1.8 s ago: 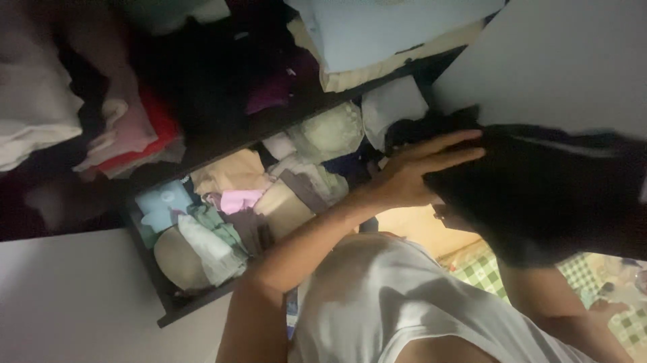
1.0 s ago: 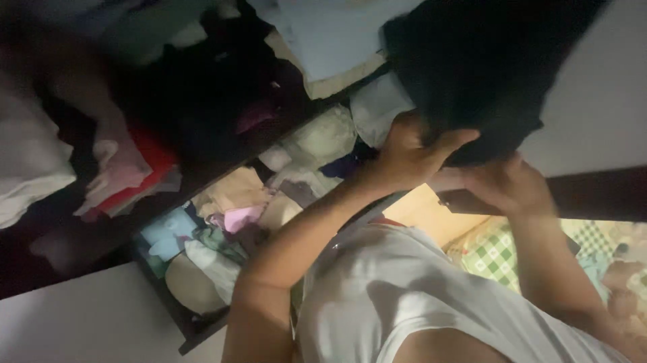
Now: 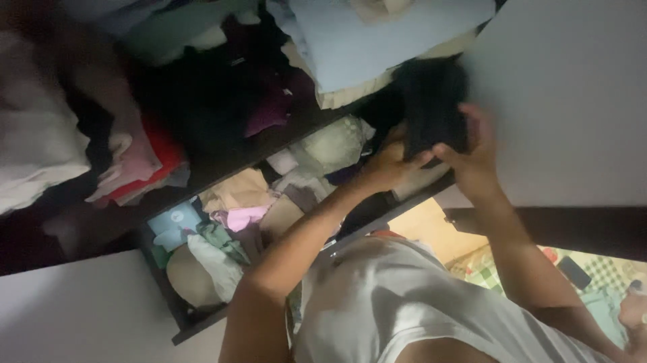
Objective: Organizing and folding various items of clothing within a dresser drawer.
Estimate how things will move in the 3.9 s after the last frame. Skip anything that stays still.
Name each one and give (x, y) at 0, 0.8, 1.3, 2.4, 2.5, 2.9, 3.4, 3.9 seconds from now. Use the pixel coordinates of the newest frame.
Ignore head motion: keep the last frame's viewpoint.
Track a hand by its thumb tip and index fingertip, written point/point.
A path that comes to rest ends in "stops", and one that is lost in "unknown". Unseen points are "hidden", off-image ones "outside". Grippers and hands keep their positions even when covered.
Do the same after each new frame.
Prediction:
black bra: (435, 106) (501, 78) (447, 119) (408, 146) (407, 145) (406, 143) (404, 133) (397, 119)
left hand: (433, 155)/(424, 128) (407, 152)/(381, 103) (420, 200)/(416, 159) (381, 147)/(379, 130) (378, 156)/(373, 131) (372, 155)/(366, 145) (369, 148)/(365, 140) (376, 150)/(372, 129)
right hand: (431, 146)/(460, 107) (476, 115)/(483, 70) (476, 116)/(471, 100) (393, 104)/(392, 94) (389, 93)/(391, 83) (394, 91)/(391, 85) (408, 104)/(416, 89) (400, 135)/(375, 113)

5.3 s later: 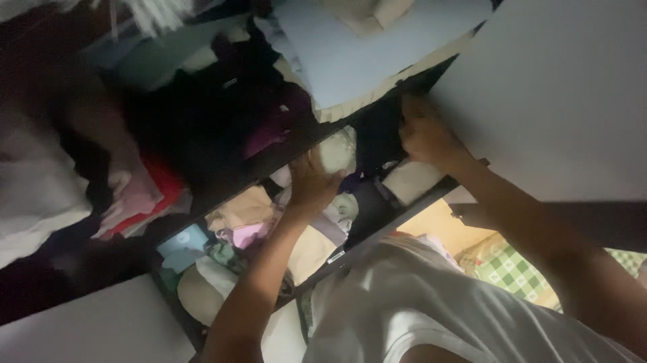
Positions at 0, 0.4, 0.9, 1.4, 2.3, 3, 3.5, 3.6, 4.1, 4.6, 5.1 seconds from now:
black bra: (384, 131) (385, 137) (367, 143) (383, 128) stops
stack of black and purple bras: (238, 116) (238, 116) (238, 116) (216, 117) (218, 116) (218, 121) (234, 136) (238, 146) (229, 176) (294, 188) (286, 246)
left hand: (344, 171)/(312, 134) (342, 160)/(304, 137) (334, 200)/(306, 173) (210, 167)/(173, 108) (188, 129)/(159, 122) (233, 141)/(161, 130) (213, 187)/(194, 151) (229, 198)/(202, 162) (211, 248)/(183, 196) (272, 266)/(193, 223) (265, 265)/(277, 245)
right hand: (403, 124)/(405, 110) (399, 109)/(403, 98) (369, 136)/(376, 104) (245, 151)/(235, 111) (260, 138)/(241, 114) (215, 116)/(211, 115) (257, 157)/(216, 130) (276, 170)/(230, 146) (313, 216)/(242, 184) (299, 213)/(275, 159) (366, 178)/(357, 159)

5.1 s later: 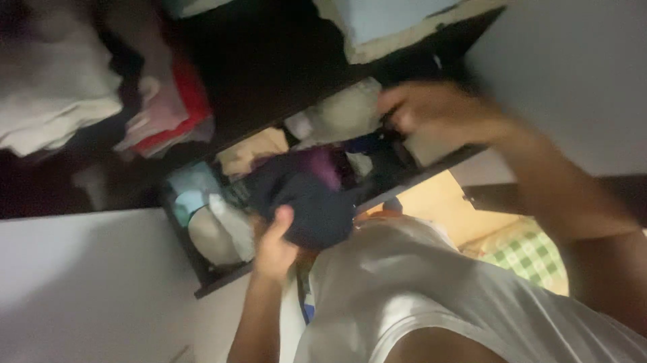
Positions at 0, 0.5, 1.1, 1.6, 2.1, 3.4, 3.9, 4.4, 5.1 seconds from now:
stack of black and purple bras: (303, 197) (231, 239) (250, 238) (373, 168) (545, 97) (514, 74) (454, 133) (458, 131) (459, 141)
folded cream bra: (433, 147) (431, 139) (395, 152) (396, 158) (397, 164) stops
left hand: (282, 208)/(295, 193) (198, 324)/(193, 283) (224, 273)/(239, 256) (359, 211)/(363, 156) (547, 120)/(525, 112) (453, 134)/(437, 99) (405, 174)/(415, 149) (436, 132)/(445, 94) (433, 126)/(449, 95)
right hand: (401, 120)/(390, 107) (428, 145)/(449, 104) (393, 159)/(409, 134) (481, 143)/(455, 108) (618, 120)/(598, 62) (503, 100)/(507, 50) (455, 143)/(440, 117) (453, 134)/(451, 104) (428, 149)/(435, 140)

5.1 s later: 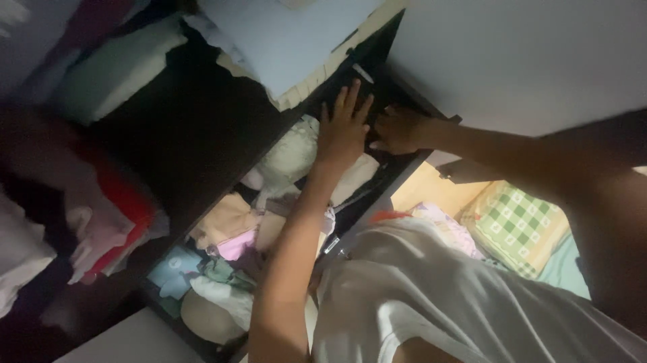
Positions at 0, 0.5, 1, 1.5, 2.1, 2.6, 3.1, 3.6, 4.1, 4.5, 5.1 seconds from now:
stack of black and purple bras: (392, 136) (333, 173) stops
peach underwear: (224, 220) (224, 220) (224, 220) (224, 220) (224, 220) (224, 220) (224, 220) (224, 220) (224, 220) (213, 223) (217, 268)
left hand: (367, 128)/(369, 95) (356, 175)/(342, 140) (305, 187)/(296, 168) (295, 135)/(287, 125) (246, 145)/(226, 137) (368, 183)/(344, 144) (408, 231)/(392, 180) (305, 266)/(275, 239) (301, 267)/(276, 244) (248, 253)/(223, 242) (192, 313)/(201, 298)
right hand: (371, 149)/(376, 137) (381, 134)/(383, 95) (310, 162)/(307, 145) (149, 166)/(139, 151) (140, 172)/(126, 161) (152, 168)/(141, 157) (171, 172)/(150, 160) (335, 191)/(306, 179) (338, 201)/(306, 191) (260, 221)/(250, 205) (262, 330)/(220, 344)

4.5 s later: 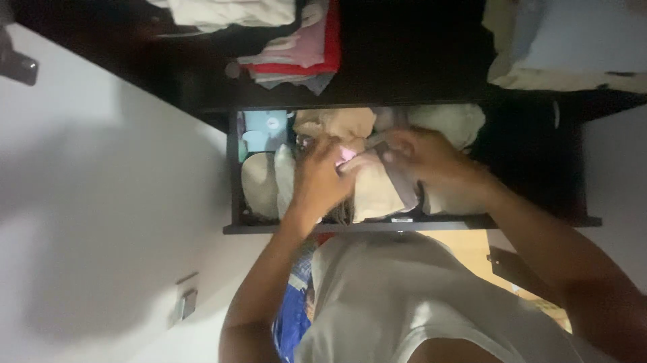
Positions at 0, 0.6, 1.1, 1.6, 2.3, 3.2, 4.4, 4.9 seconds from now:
peach underwear: (334, 123) (301, 155) (222, 168) (243, 176) (261, 179) (250, 182) stops
light pink top: (348, 154) (348, 154) (348, 154) (324, 157) (337, 155) (409, 125) (414, 243) (418, 213)
left hand: (361, 169)/(350, 143) (284, 164)/(288, 161) (203, 181)/(206, 180) (232, 198)/(230, 185) (274, 199)/(270, 183) (316, 147)/(306, 115) (254, 226)/(249, 213) (245, 217)/(244, 209)
right hand: (387, 158)/(386, 140) (325, 229)/(297, 205) (363, 189)/(355, 150) (365, 193)/(334, 166) (357, 146)/(350, 139) outside unknown

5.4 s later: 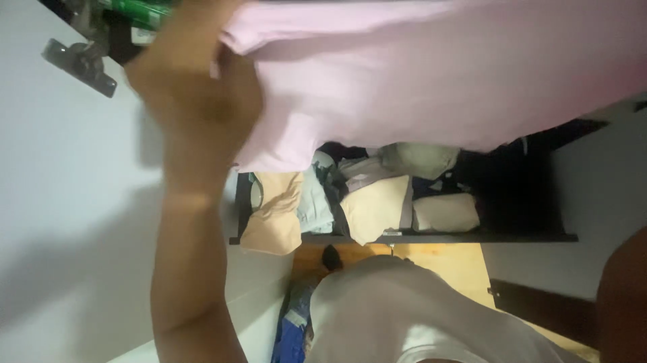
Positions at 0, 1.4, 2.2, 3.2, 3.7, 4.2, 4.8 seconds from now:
light pink top: (414, 76) (466, 127) (388, 140) (367, 203) (361, 220) (361, 189) (371, 186)
left hand: (223, 42)/(248, 8) (362, 156)/(367, 140) (263, 177)/(204, 90) unknown
right hand: (564, 101)/(512, 95) outside/(620, 99) unknown

